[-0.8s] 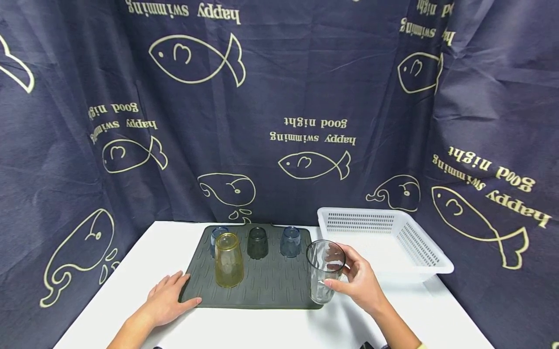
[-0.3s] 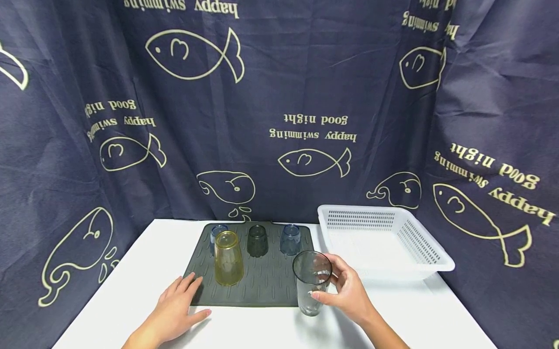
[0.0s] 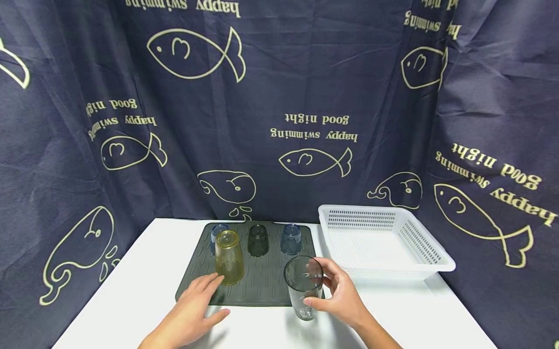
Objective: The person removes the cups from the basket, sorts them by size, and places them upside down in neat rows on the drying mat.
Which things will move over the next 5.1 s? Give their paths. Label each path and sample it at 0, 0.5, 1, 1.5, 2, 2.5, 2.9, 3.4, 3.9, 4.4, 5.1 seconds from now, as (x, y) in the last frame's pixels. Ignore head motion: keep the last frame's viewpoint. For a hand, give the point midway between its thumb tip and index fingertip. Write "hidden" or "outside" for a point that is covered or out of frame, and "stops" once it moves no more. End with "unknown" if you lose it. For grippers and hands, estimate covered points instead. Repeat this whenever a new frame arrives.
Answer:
tall smoky gray glass: (304, 287) (296, 288) (291, 286) (286, 284) (285, 283) (280, 281) (280, 282) (281, 286) (282, 289) (282, 289) (283, 273)
left hand: (226, 296) (266, 287) (280, 277) (285, 281) (283, 284) (274, 279) (262, 280) (256, 284) (255, 289) (255, 288) (238, 279)
right hand: (309, 280) (299, 282) (292, 282) (288, 284) (285, 286) (292, 279) (302, 278) (304, 282) (301, 289) (299, 290) (298, 274)

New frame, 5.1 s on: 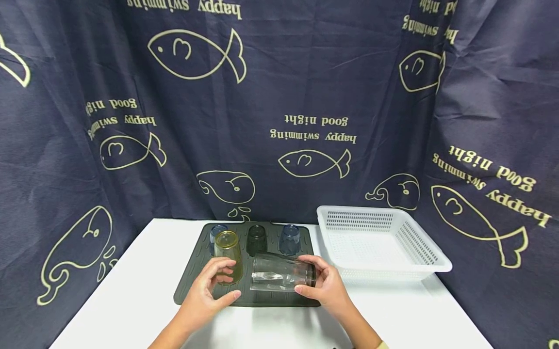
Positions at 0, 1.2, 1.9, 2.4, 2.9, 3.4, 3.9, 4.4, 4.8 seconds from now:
tall smoky gray glass: (282, 273) (282, 249) (281, 245) (278, 241) (279, 242) (280, 248) (279, 255) stops
left hand: (238, 279) (191, 280) (189, 284) stops
right hand: (298, 274) (298, 253) (295, 247) (292, 240) (287, 238) (286, 237) (282, 241) (280, 243) (278, 245)

